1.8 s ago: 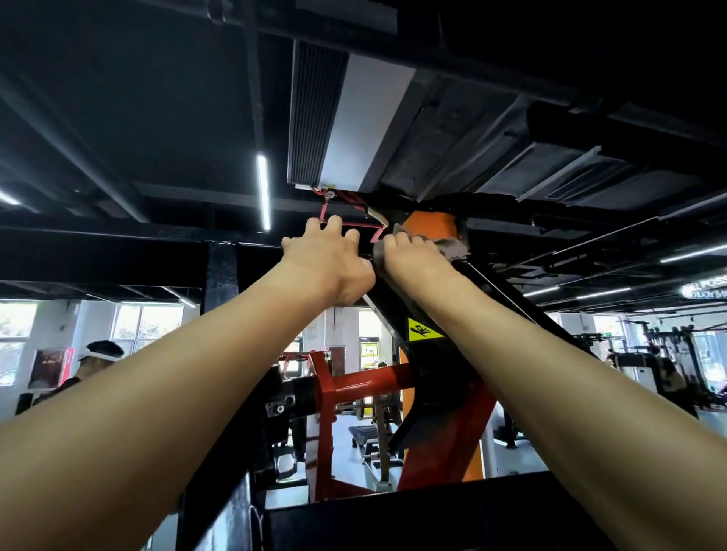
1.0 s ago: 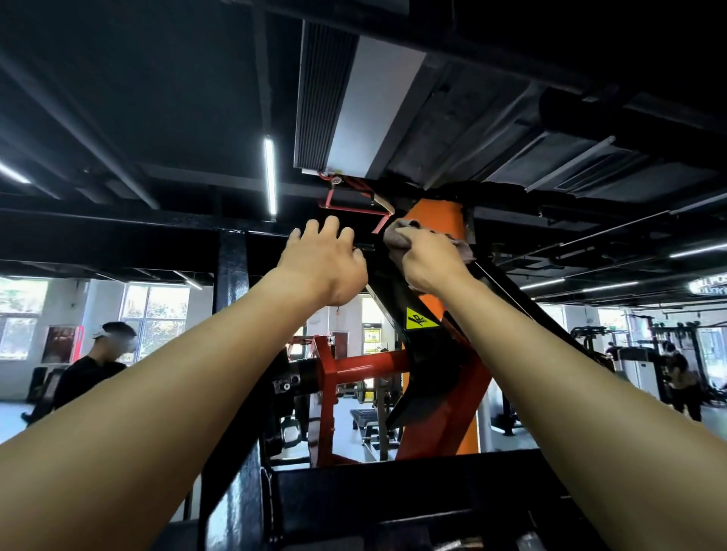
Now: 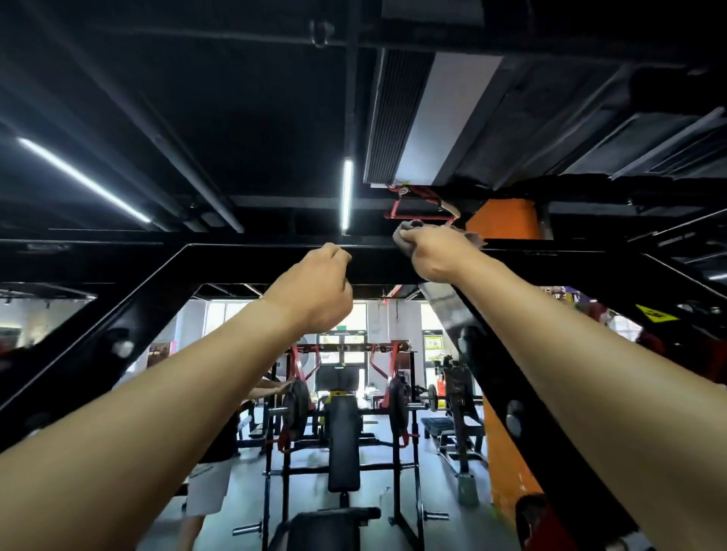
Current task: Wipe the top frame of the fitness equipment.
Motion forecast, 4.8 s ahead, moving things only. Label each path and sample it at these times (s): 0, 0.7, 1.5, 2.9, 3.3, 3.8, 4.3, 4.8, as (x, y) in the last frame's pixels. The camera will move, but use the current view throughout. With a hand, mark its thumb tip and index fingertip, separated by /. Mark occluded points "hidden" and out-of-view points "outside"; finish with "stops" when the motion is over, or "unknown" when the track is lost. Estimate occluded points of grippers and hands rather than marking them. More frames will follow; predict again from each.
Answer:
gray cleaning cloth: (425, 236) (374, 247) (327, 242) (246, 243) (245, 240) (346, 249) (311, 266) (290, 259)
left hand: (346, 275)/(350, 249) (297, 267)/(297, 247) (249, 273)/(253, 234) (191, 291)/(194, 274) (194, 293)/(196, 275) (219, 293)/(217, 283) (236, 274)/(237, 249) (228, 281)/(230, 260)
right hand: (417, 252)/(402, 252) (330, 257)/(354, 238) (288, 264)/(301, 239) (229, 282)/(218, 229) (219, 282)/(209, 226) (313, 268)/(327, 230) (288, 227)/(312, 240) (281, 215)/(297, 227)

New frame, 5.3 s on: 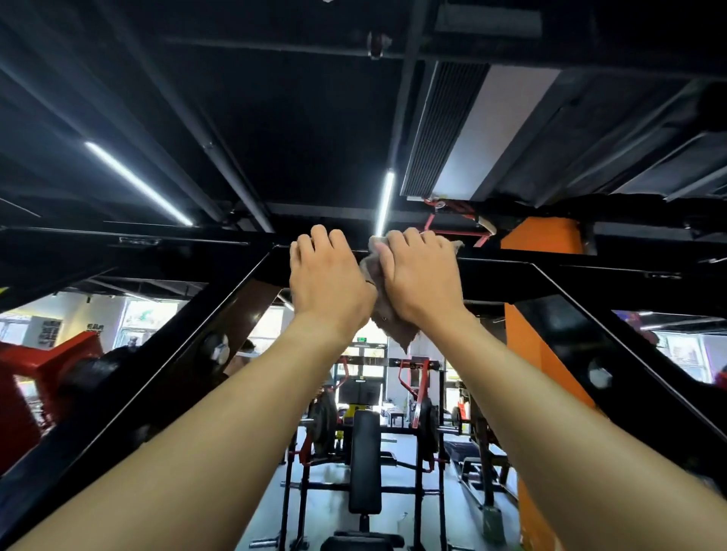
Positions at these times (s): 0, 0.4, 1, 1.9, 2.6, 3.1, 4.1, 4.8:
gray cleaning cloth: (400, 282) (504, 262) (474, 276) (330, 294) (306, 270) (322, 233) (430, 241) (438, 253)
left hand: (360, 273)/(336, 256) (356, 295)/(349, 239) (359, 299)/(349, 241) (277, 277)/(279, 245) (279, 280)/(285, 266) (280, 286)/(286, 263) (344, 298)/(342, 267) (356, 308)/(358, 273)
right hand: (387, 249)/(397, 252) (480, 288)/(483, 249) (459, 288)/(461, 279) (331, 272)/(319, 268) (292, 275)/(283, 255) (302, 245)/(302, 239) (412, 241)/(412, 255) (429, 277)/(415, 256)

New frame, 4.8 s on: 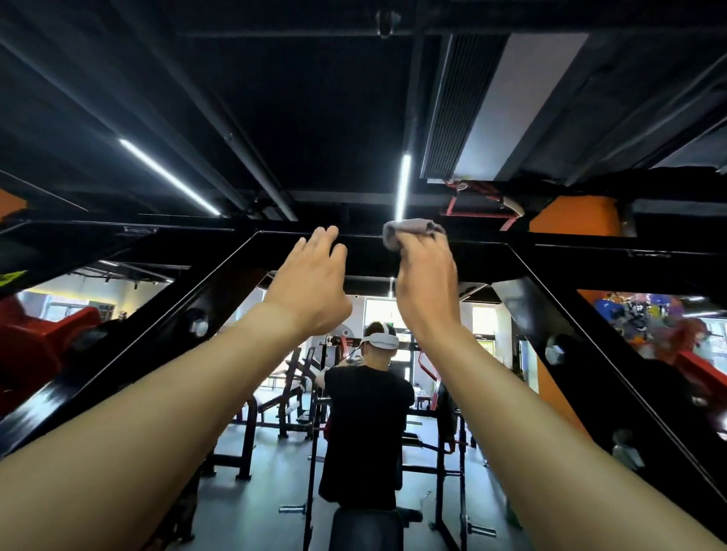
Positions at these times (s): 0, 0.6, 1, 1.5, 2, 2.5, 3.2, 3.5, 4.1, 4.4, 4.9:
gray cleaning cloth: (411, 235) (212, 264) (220, 260) (211, 257) (208, 265) (219, 282) (230, 287) (234, 234) (204, 240) (173, 250) (198, 266)
left hand: (329, 288)/(334, 256) (153, 277)/(151, 274) (148, 289)/(164, 288) (142, 292)/(167, 294) (135, 290)/(155, 295) (128, 294)/(154, 306) (133, 286)/(154, 296) (143, 285)/(157, 291) (134, 296)/(132, 275) (121, 257)/(128, 274) (123, 274)/(124, 278)
right hand: (402, 258)/(389, 238) (191, 275)/(182, 269) (193, 270)/(191, 277) (195, 275)/(189, 287) (191, 273)/(192, 259) (223, 265)/(207, 283) (222, 260)/(234, 261) (217, 244)/(221, 242) (174, 263)/(198, 289) (153, 264)/(137, 301) (177, 286)/(165, 270)

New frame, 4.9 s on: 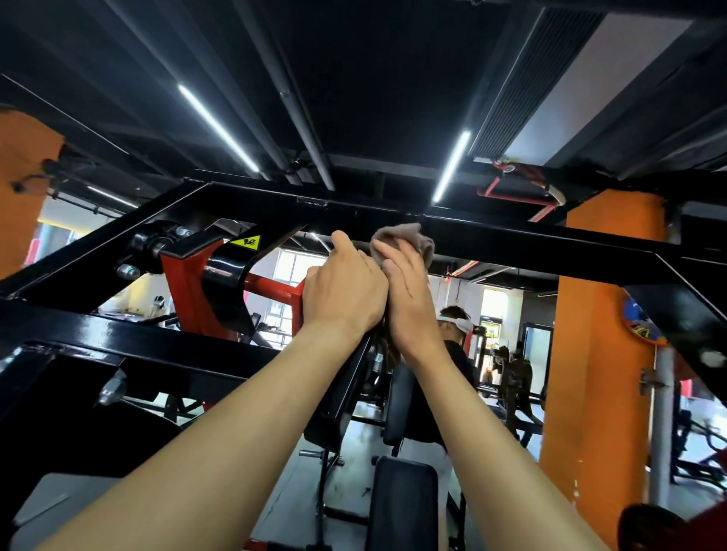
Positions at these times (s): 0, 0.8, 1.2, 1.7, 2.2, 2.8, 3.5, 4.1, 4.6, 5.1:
gray cleaning cloth: (404, 248) (420, 252) (406, 299) (409, 272) (373, 314) (354, 349) (357, 380) (334, 454) (319, 487) (317, 412)
left hand: (358, 251)/(354, 253) (361, 255)/(355, 253) (361, 256)/(355, 266) (329, 261)/(348, 274) (287, 319)/(299, 307) (285, 330)/(305, 318) (288, 335)/(301, 335) (293, 336)/(299, 339) (292, 341)/(302, 343) (264, 326)/(284, 318)
right hand: (389, 263)/(369, 247) (410, 242)/(420, 226) (413, 266)/(400, 259) (380, 275)/(376, 253) (340, 324)/(332, 301) (316, 349)/(322, 329) (339, 365)/(378, 332) (362, 376)/(337, 383) (350, 423)/(327, 424) (298, 398)/(303, 346)

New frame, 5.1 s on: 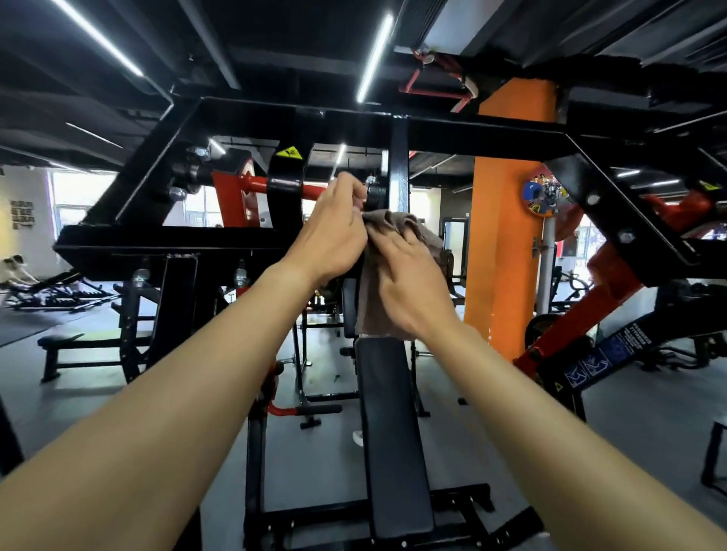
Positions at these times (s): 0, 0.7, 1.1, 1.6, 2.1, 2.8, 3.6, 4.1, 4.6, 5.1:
gray cleaning cloth: (392, 261) (341, 260) (336, 266) (338, 259) (338, 266) (347, 257) (347, 253) (357, 251) (377, 246) (383, 241)
left hand: (348, 211)/(360, 203) (276, 216)/(278, 220) (268, 220)/(275, 221) (268, 219)/(273, 219) (272, 222)/(274, 221) (268, 226)/(276, 221) (269, 225)/(274, 222) (269, 228)/(274, 225) (266, 230)/(272, 226) (265, 233)/(271, 227)
right hand: (381, 253)/(369, 224) (299, 217)/(309, 239) (315, 211)/(326, 237) (310, 224)/(322, 240) (305, 261)/(307, 225) (312, 276)/(319, 226) (324, 275)/(327, 225) (325, 273)/(338, 221) (373, 275)/(361, 223) (364, 278)/(363, 225)

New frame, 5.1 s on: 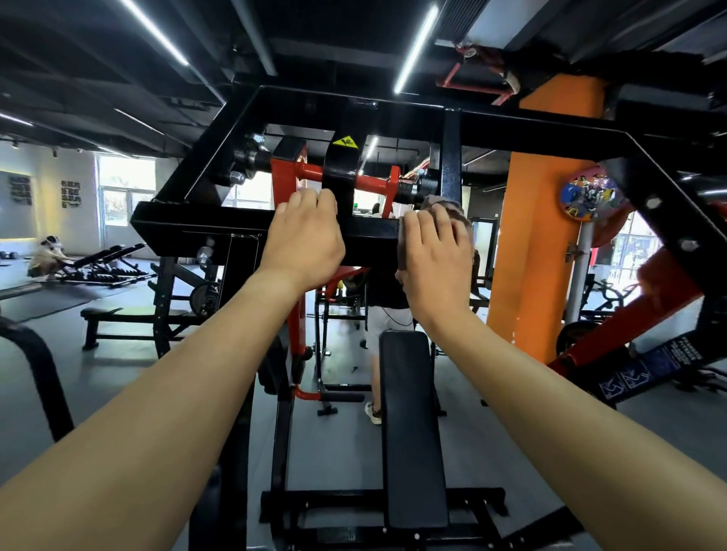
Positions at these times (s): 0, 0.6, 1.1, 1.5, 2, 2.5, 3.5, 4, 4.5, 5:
gray cleaning cloth: (434, 233) (382, 241) (379, 246) (375, 236) (306, 258) (254, 229) (239, 255) (248, 246) (268, 254) (319, 245)
left hand: (321, 218)/(327, 213) (324, 214)/(325, 214) (325, 216)/(328, 212) (326, 205)/(328, 210) (202, 201)/(206, 206) (180, 204)/(189, 202) (176, 208)/(186, 204) stops
right hand: (411, 269)/(415, 216) (344, 252)/(361, 214) (353, 238)/(382, 226) (333, 243)/(361, 224) (289, 217)/(301, 225) (226, 212)/(229, 222) (223, 215)/(244, 213) (229, 188)/(254, 221) (268, 209)/(275, 212) (308, 225)/(330, 199)

